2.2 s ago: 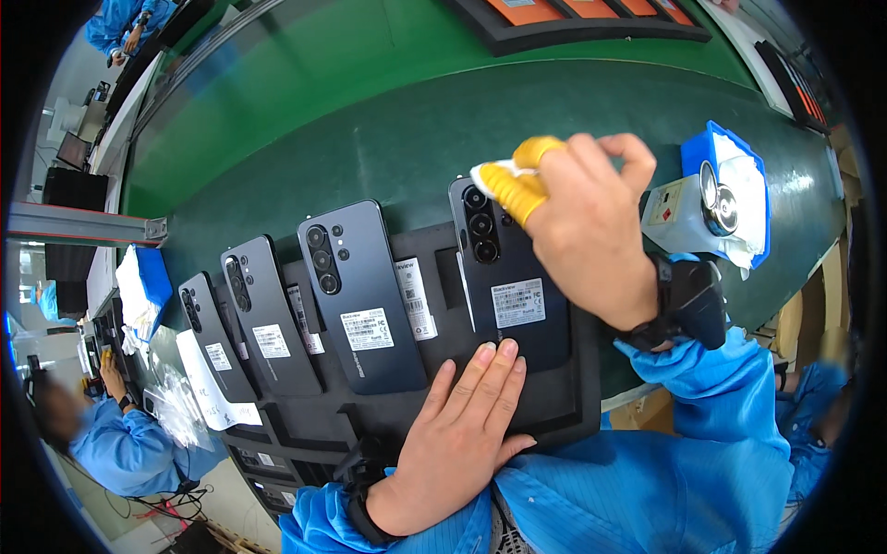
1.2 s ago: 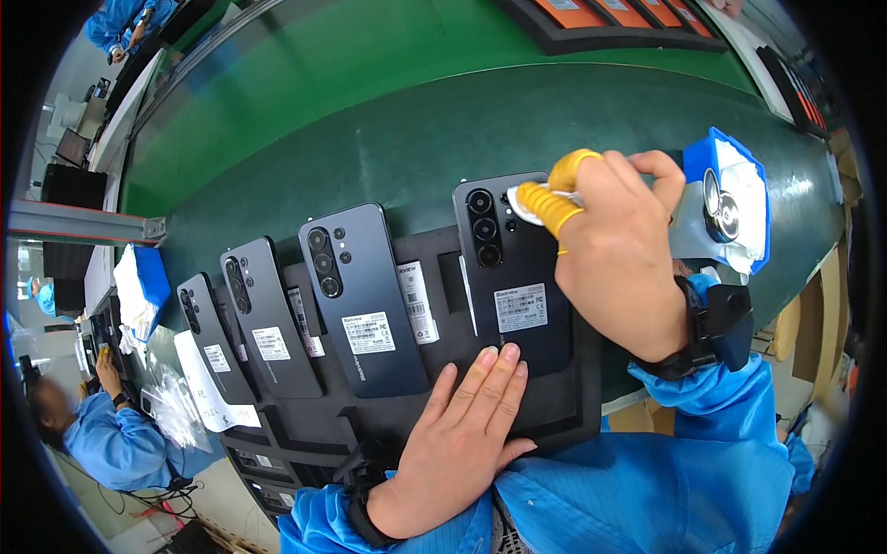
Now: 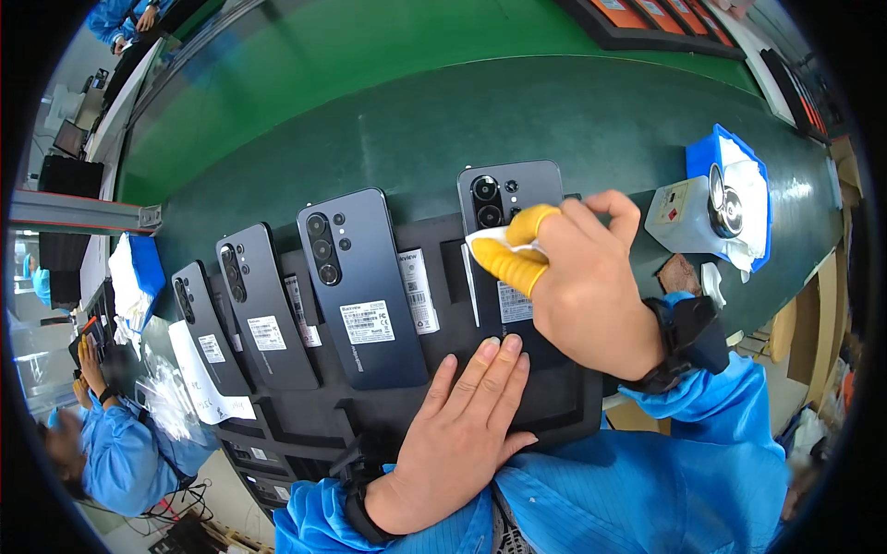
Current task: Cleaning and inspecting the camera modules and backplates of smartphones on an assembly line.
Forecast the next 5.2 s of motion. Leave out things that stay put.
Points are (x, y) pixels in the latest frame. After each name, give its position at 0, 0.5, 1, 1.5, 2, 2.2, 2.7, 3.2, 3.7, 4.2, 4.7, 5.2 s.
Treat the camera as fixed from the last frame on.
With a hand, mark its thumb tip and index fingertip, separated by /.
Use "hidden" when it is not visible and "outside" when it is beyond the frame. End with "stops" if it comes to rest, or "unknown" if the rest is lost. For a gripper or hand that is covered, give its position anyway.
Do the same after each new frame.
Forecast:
small white cleaning wipe: (486, 240) (504, 248) (510, 183) (483, 172) (487, 184) (490, 185) (482, 206) (483, 187) (498, 204) (707, 200) (742, 208) (363, 244)
right hand: (531, 268)/(496, 247) (535, 274)/(529, 250) (534, 231)/(532, 217) (529, 211)/(495, 190) (542, 193)/(487, 170) (542, 193)/(489, 172) (527, 205)/(477, 193) (505, 232)/(505, 218) (535, 248)/(528, 232) (727, 257)/(728, 208) (756, 262)/(751, 214) (408, 263)/(381, 244)

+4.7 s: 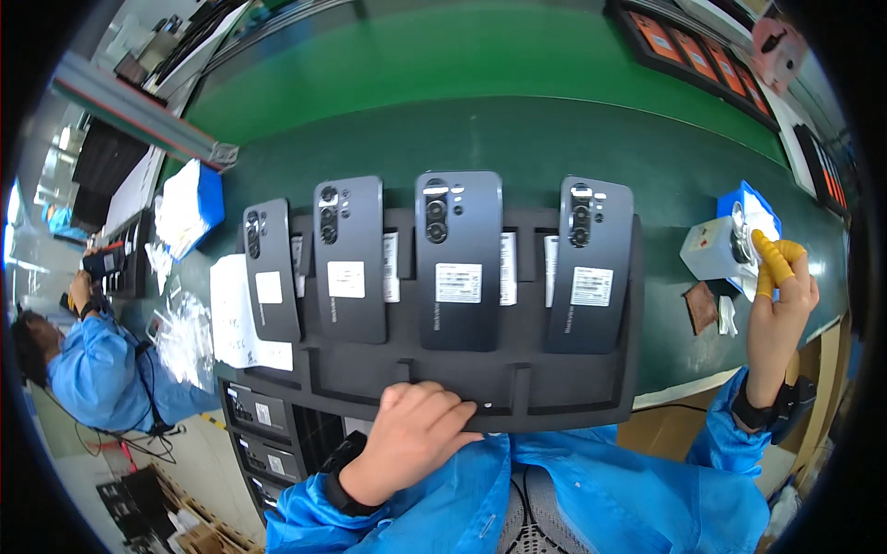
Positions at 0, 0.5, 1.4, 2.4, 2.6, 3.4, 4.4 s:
small white cleaning wipe: (754, 241) (469, 212) (432, 238) (470, 254) (445, 238) (434, 226) (459, 217)
left hand: (474, 439)/(467, 401) (492, 412)/(465, 344) (480, 393)/(465, 337) unknown
right hand: (763, 287)/(761, 245) (505, 234)/(486, 215) (466, 237)/(441, 231) (519, 252)/(471, 242) (497, 244)/(450, 231) (464, 254)/(449, 235) (492, 250)/(475, 231)

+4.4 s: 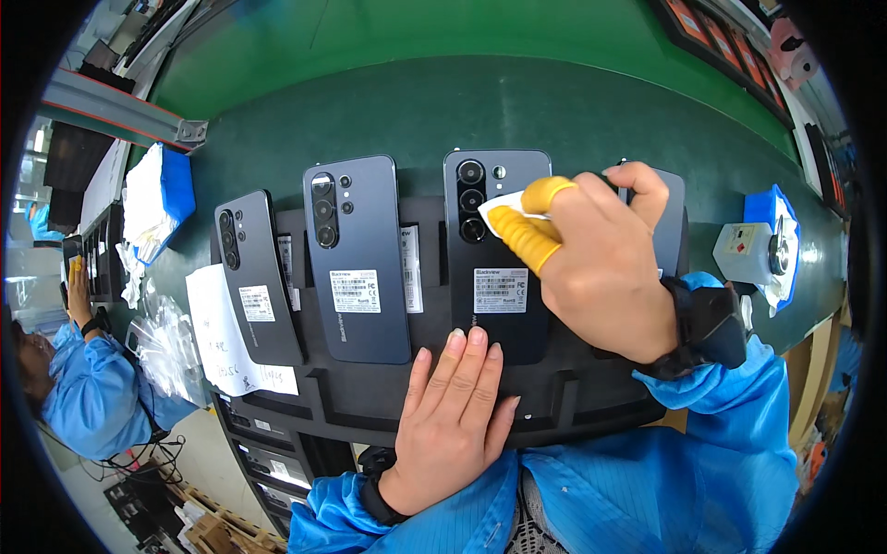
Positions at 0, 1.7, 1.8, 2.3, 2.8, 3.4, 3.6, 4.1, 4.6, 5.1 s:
small white cleaning wipe: (500, 206) (469, 238) (486, 241) (467, 195) (457, 194) (473, 202) (506, 202) (459, 191) (495, 163) (498, 226)
right hand: (538, 248)/(521, 226) (495, 283)/(498, 268) (512, 280)/(508, 260) (500, 235)/(490, 212) (509, 204)/(489, 202) (532, 199)/(486, 194) (565, 208)/(514, 189) (488, 239)/(490, 222) (547, 174)/(507, 148) (551, 240)/(501, 217)

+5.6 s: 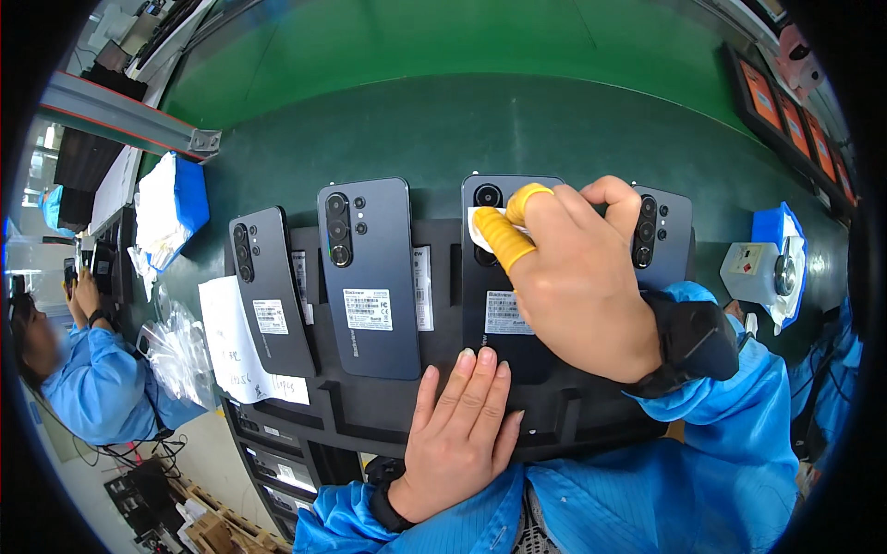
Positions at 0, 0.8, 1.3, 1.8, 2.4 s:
small white cleaning wipe: (480, 224) (503, 202) (477, 186) (535, 204) (486, 240)
right hand: (518, 265)/(495, 232) (532, 225)/(541, 218) (503, 220)/(506, 207) (565, 244)/(564, 231) (522, 266)/(521, 249)

